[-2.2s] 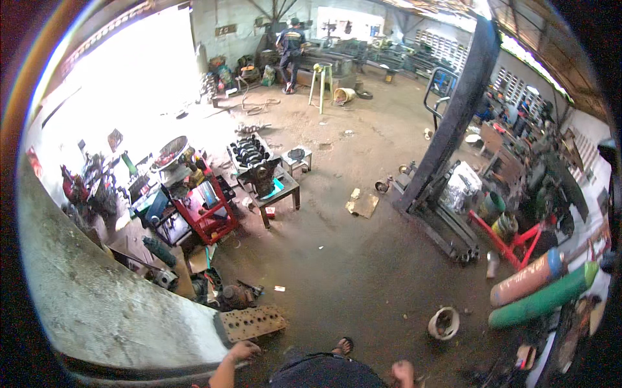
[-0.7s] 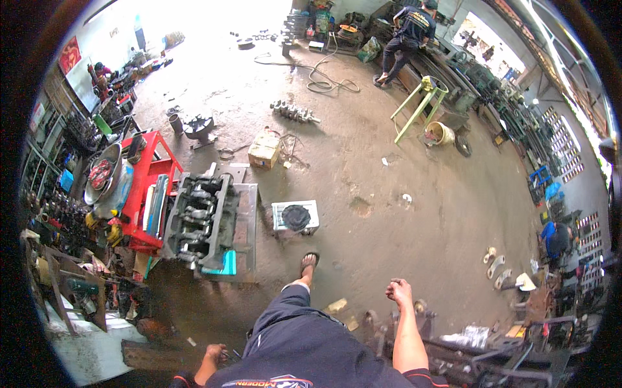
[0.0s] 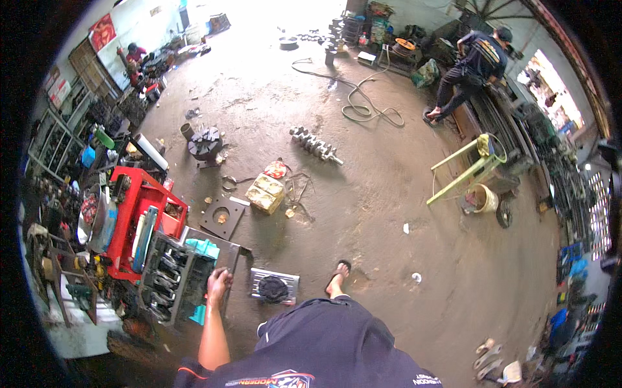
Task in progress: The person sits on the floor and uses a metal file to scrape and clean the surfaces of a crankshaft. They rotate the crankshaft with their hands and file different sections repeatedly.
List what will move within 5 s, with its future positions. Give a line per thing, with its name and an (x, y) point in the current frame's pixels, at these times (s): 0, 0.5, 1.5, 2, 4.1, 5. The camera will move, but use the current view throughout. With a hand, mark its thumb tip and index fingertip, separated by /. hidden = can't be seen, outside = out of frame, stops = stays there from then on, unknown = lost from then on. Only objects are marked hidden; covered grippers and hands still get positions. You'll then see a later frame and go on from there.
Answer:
left hand: (226, 274)/(228, 275) (268, 327)/(272, 329) (287, 91)/(286, 93) (307, 118)/(310, 116) (285, 122)/(290, 120) (313, 140)/(310, 145)
right hand: (379, 335)/(378, 337) (420, 187)/(419, 188) (366, 143)/(365, 145) (307, 190)/(313, 195) (312, 198)/(313, 200) (335, 140)/(335, 137)

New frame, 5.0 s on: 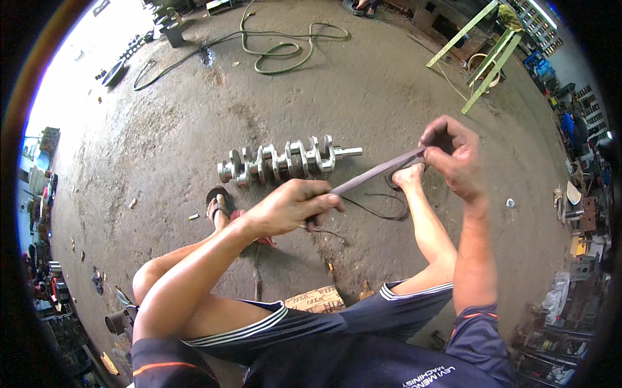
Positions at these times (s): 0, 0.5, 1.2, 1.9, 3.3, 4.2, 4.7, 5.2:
long grey-brown abrasive strip: (377, 172) (417, 180) (355, 269) (341, 159) (301, 235) (298, 221) (291, 220) (239, 245)
left hand: (337, 198)/(334, 212) (247, 207)/(244, 214) (259, 226)/(251, 206) (266, 157)/(258, 150) (282, 242)/(282, 234) (234, 238)/(227, 226) (189, 232)/(176, 241) (105, 222)/(97, 224)
right hand: (420, 155)/(417, 146) (558, 173)/(554, 155) (340, 242)/(343, 216) (355, 140)/(350, 139) (312, 240)/(303, 234) (366, 213)/(363, 212) (403, 205)/(403, 214) (375, 258)/(380, 261)

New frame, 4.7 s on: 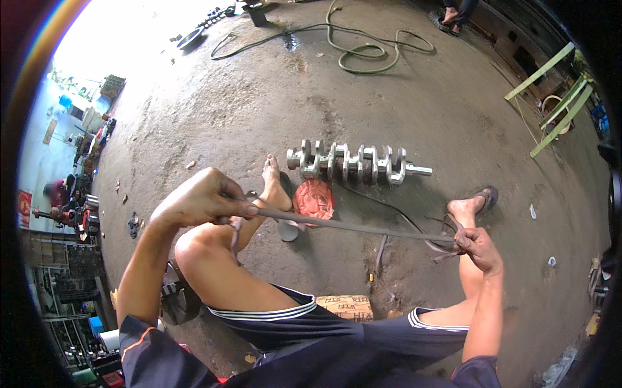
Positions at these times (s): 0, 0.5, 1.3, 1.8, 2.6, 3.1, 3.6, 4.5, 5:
long grey-brown abrasive strip: (355, 227) (294, 236) (336, 247) (557, 258) (367, 238) (361, 217) (359, 202) (379, 169) (382, 179)
left hand: (252, 213)/(234, 217) (162, 180)/(153, 180) (312, 233)/(310, 215) (329, 192)/(324, 181) (315, 273)/(313, 271) (374, 152)/(372, 149) (373, 168)/(368, 169) (381, 101)/(378, 108) (397, 194)/(393, 202)
right hand: (460, 240)/(457, 247) (416, 281)/(419, 286) (358, 269)/(346, 263) (545, 276)/(543, 236) (374, 221)/(372, 218) (375, 194)/(375, 191) (373, 186)/(369, 182) (369, 218)/(363, 221) (375, 194)/(367, 197)

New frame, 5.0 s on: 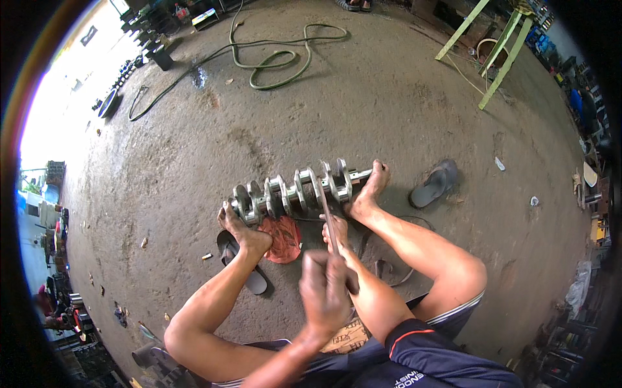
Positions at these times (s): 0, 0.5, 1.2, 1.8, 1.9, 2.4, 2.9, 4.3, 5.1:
long grey-brown abrasive strip: (326, 209) (330, 215) (331, 210) (337, 223) (341, 234) (332, 205) (333, 209) stops
left hand: (340, 249)/(339, 255) (328, 227)/(332, 237) (346, 235)/(347, 244) (332, 216)/(335, 224) (330, 210)/(332, 218) (331, 206)/(337, 213) (338, 221)/(341, 232) (336, 208)/(339, 220) (355, 238)/(354, 246)
right hand: (328, 215)/(321, 221) (348, 259)/(342, 268) (328, 222)/(323, 230) (353, 271)/(346, 271) (359, 281)/(352, 279) (335, 233)/(331, 237) (352, 269)/(346, 269) (359, 275)/(356, 268) (332, 227)/(331, 228)

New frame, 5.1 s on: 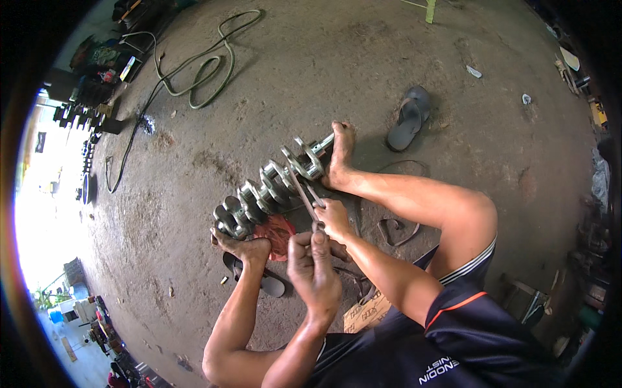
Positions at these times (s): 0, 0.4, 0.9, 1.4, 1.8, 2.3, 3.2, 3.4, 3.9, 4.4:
long grey-brown abrasive strip: (305, 198) (311, 194) (353, 227) (305, 195) (325, 209) (311, 212) (343, 228) (321, 227) (303, 206) (346, 233)
left hand: (315, 228)/(321, 235) (317, 204)/(324, 214) (283, 154)/(289, 161) (335, 219)/(337, 221) (317, 191)/(321, 198) (241, 128)/(253, 136) (299, 175)/(302, 183) (246, 140)/(256, 148) (318, 229)/(323, 234) (300, 180)/(305, 190)
right hand: (316, 208)/(318, 209) (348, 239)/(346, 233) (410, 297)/(404, 290) (338, 222)/(336, 222) (371, 257)/(364, 251) (359, 240)/(360, 244) (386, 287)/(381, 281) (374, 274)/(372, 272) (333, 227)/(329, 228) (384, 284)/(380, 282)

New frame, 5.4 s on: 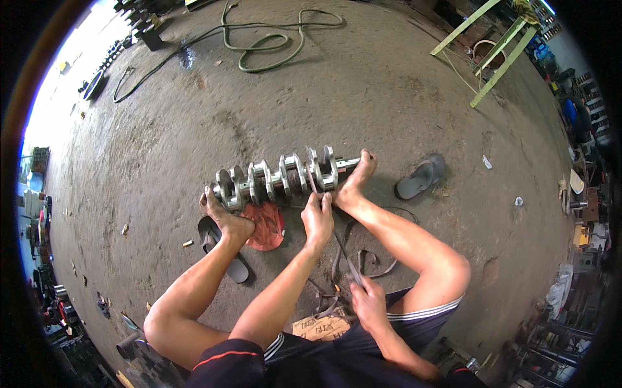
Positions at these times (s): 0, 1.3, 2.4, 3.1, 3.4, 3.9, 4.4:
steel crankshaft: (280, 178) (280, 178) (280, 178) (279, 181) (284, 198) (289, 204) (284, 158)
long grey-brown abrasive strip: (340, 242) (347, 250) (317, 191) (320, 196) (327, 218) (332, 208) (324, 183)
left hand: (326, 196)/(322, 202) (331, 188)/(328, 194) (342, 217)/(339, 213) (264, 200)/(258, 204) (260, 216)/(253, 218) (264, 217)/(251, 221) (255, 144)/(252, 144)
right hand: (352, 284)/(349, 283) (364, 297)/(359, 292) (335, 222)/(330, 213) (334, 232)/(332, 251) (331, 246)/(332, 264) (332, 233)/(324, 246) (333, 219)/(326, 233)

